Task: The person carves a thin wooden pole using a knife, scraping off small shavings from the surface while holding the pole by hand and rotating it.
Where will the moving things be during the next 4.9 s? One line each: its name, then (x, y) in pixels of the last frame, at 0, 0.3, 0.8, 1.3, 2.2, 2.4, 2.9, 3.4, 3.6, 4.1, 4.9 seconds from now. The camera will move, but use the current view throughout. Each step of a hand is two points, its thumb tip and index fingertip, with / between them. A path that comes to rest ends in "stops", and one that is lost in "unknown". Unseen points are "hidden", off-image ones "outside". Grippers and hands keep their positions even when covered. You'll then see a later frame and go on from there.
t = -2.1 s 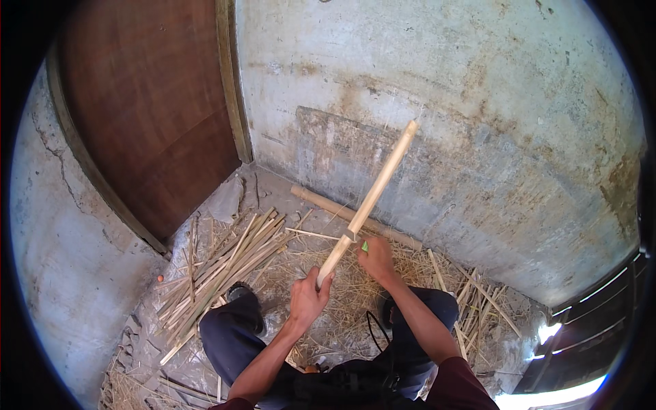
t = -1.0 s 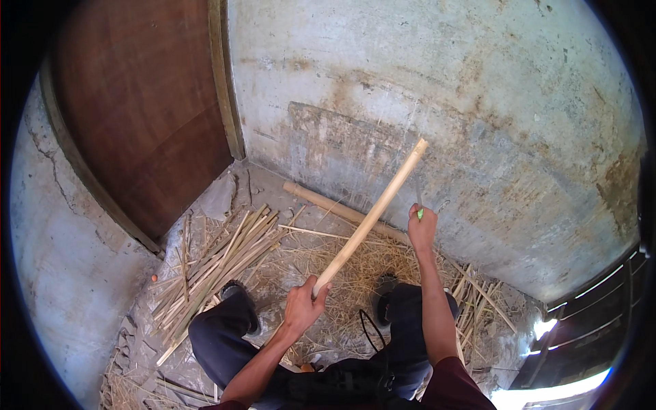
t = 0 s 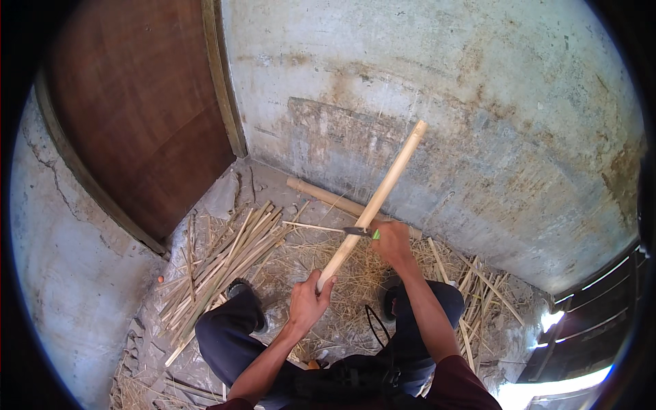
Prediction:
thin wooden pole: (369, 213) (366, 211) (392, 227) (372, 211) (359, 207) (354, 205) (350, 201) stops
knife with green handle: (366, 233) (368, 224) (434, 201) (408, 203) (383, 211) (356, 229) (335, 252) (338, 255) (326, 257) (332, 251) (331, 254)
left hand: (332, 279)/(322, 283) (329, 279)/(319, 283) (343, 292)/(333, 295) (326, 283)/(320, 297) (317, 272)/(321, 290) (313, 271)/(319, 290) (312, 270)/(314, 283) (314, 272)/(312, 279) stops
right hand: (372, 240)/(370, 231) (379, 226)/(378, 220) (431, 207)/(425, 209) (384, 212)/(378, 205) (376, 220)/(385, 210) (356, 239)/(361, 230) (339, 262)/(339, 253) (338, 264)/(339, 258) (335, 266)/(337, 263) (338, 262)/(342, 259) (340, 263)/(341, 262)

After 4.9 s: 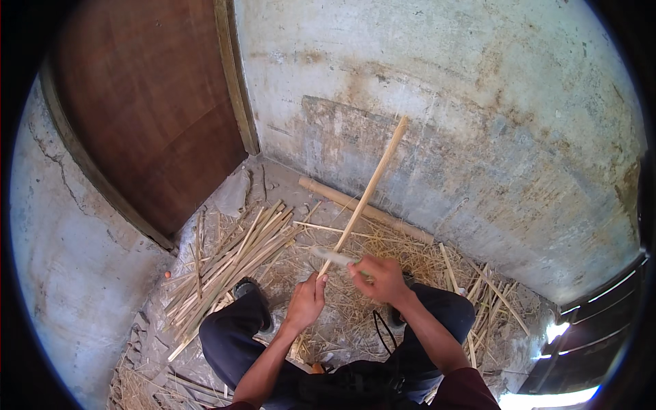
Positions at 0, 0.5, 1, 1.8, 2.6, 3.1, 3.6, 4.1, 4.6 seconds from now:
thin wooden pole: (362, 204) (366, 205) (368, 205) (367, 204) (380, 207) (377, 208) (380, 211) (370, 207) (377, 204)
knife with green handle: (344, 260) (340, 272) (347, 255) (369, 245) (355, 250) (350, 254) (443, 211) (425, 232) (356, 254)
left hand: (324, 278)/(322, 280) (326, 280)/(324, 280) (327, 280)/(323, 281) (325, 279)/(322, 287) (330, 280)/(330, 289) (330, 279)/(329, 290) (326, 286)/(326, 295) (328, 279)/(320, 288) (331, 281)/(324, 291)
right hand: (353, 271)/(354, 270) (351, 283)/(355, 283) (352, 264)/(355, 264) (376, 254)/(379, 252) (362, 263)/(363, 262) (360, 265)/(362, 265) (429, 214)/(430, 215) (414, 229)/(423, 220) (360, 267)/(365, 261)

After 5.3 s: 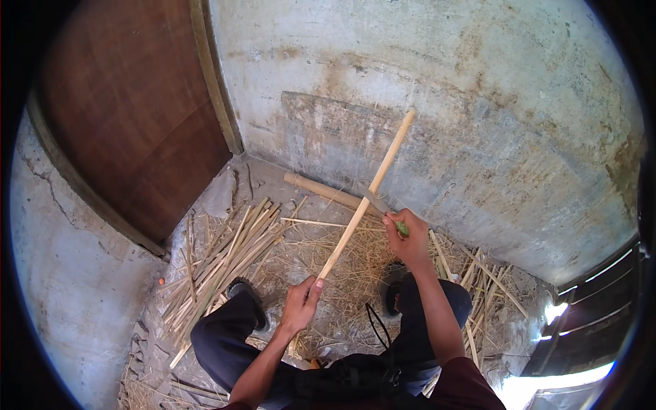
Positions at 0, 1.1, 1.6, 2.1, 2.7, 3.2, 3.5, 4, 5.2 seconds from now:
thin wooden pole: (365, 203) (383, 218) (386, 219) (399, 226) (431, 233) (339, 167) (351, 169) (363, 178) (372, 197)
knife with green handle: (384, 209) (396, 212) (416, 197) (434, 191) (469, 208) (401, 215) (409, 186) (412, 211) (352, 239)
left hand: (320, 281)/(316, 291) (335, 288)/(327, 295) (336, 292)/(327, 298) (343, 301)/(333, 306) (344, 299)/(334, 302) (313, 262)/(310, 271) (314, 260)/(317, 261) (320, 260)/(319, 256) (322, 265)/(319, 260)
right hand: (381, 220)/(388, 225) (399, 217)/(400, 212) (419, 206)/(419, 201) (441, 189)/(442, 189) (437, 224)/(433, 222) (398, 224)/(398, 216) (410, 199)/(410, 192) (411, 216)/(414, 207) (361, 246)/(364, 246)

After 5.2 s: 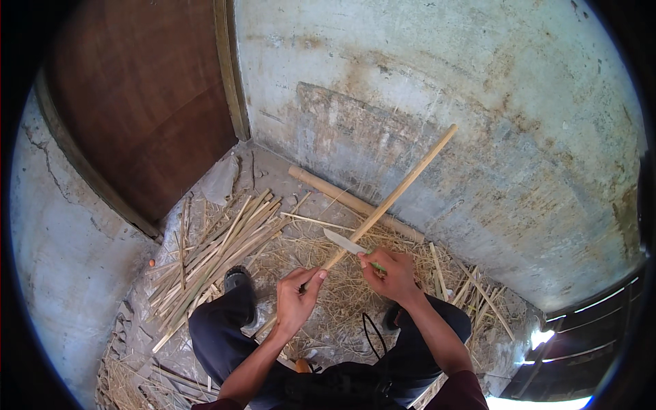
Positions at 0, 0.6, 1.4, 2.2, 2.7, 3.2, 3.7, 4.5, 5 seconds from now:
thin wooden pole: (383, 208) (382, 206) (388, 230) (376, 219) (378, 221) (380, 220) (381, 220) (368, 221) (387, 228)
knife with green handle: (358, 250) (382, 221) (431, 210) (341, 261) (350, 254) (353, 253) (354, 251) (394, 220) (401, 217)
left hand: (323, 274)/(321, 267) (322, 274)/(321, 270) (322, 288)/(322, 291) (313, 280)/(317, 288) (315, 280)/(318, 287) (317, 280)/(319, 290) (318, 279)/(319, 290) (312, 280)/(314, 285) (325, 282)/(321, 289)
right hand: (367, 259)/(370, 259) (391, 232)/(392, 233) (430, 214)/(431, 215) (351, 276)/(347, 271) (360, 270)/(357, 263) (366, 267)/(361, 262) (367, 267)/(362, 261) (399, 233)/(402, 224) (412, 229)/(410, 218)

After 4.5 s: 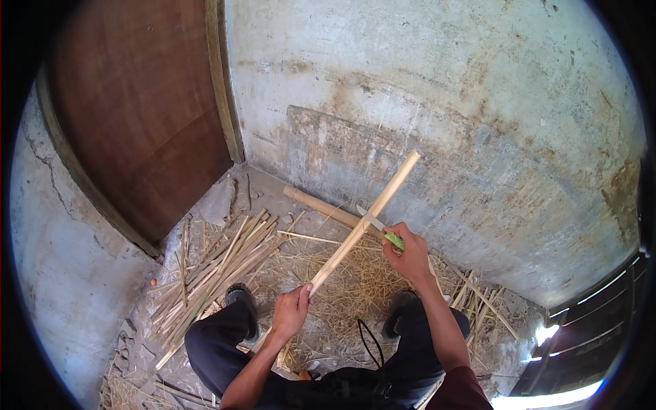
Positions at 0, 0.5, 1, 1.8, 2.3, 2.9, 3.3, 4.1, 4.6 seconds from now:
thin wooden pole: (359, 231) (377, 237) (367, 243) (396, 185) (455, 144) (447, 233) (389, 272) (389, 301) (413, 303)
knife with green handle: (381, 228) (390, 226) (389, 230) (456, 210) (464, 218) (502, 260) (519, 330) (471, 328) (463, 356)
left hand: (309, 288)/(312, 293) (322, 290)/(318, 297) (328, 284)/(323, 289) (348, 252)/(342, 264) (372, 204)/(351, 217) (332, 336)/(313, 356) (310, 353)/(308, 365) (329, 375)/(332, 382) (347, 378)/(347, 383)
right hand: (387, 240)/(389, 231) (401, 236)/(399, 226) (391, 240)/(390, 231) (442, 223)/(445, 207) (465, 220)/(460, 211) (486, 265)/(475, 257) (508, 324)/(502, 313) (472, 337)/(474, 324) (456, 357)/(469, 348)

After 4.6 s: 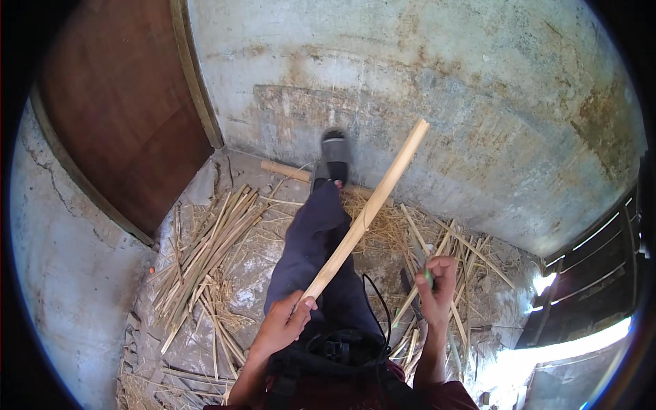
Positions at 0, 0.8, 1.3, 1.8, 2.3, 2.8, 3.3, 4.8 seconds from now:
thin wooden pole: (364, 220) (400, 224) (400, 234) (389, 234) (370, 235) (397, 235) (406, 217) (412, 202)
knife with green handle: (427, 274) (408, 241) (417, 219) (406, 219) (442, 221) (446, 219) (443, 216) (371, 248)
left hand: (310, 300)/(313, 310) (342, 291)/(340, 288) (344, 291)/(344, 283) (341, 283)/(339, 281) (326, 284)/(326, 289) (344, 278)/(341, 292) (352, 266)/(341, 285) (366, 265)/(363, 263)
right hand: (421, 275)/(432, 264) (415, 242)/(411, 233) (424, 224)/(425, 221) (416, 223)/(419, 220) (432, 235)/(425, 228) (431, 217)/(424, 208) (443, 213)/(440, 206) (375, 261)/(384, 256)

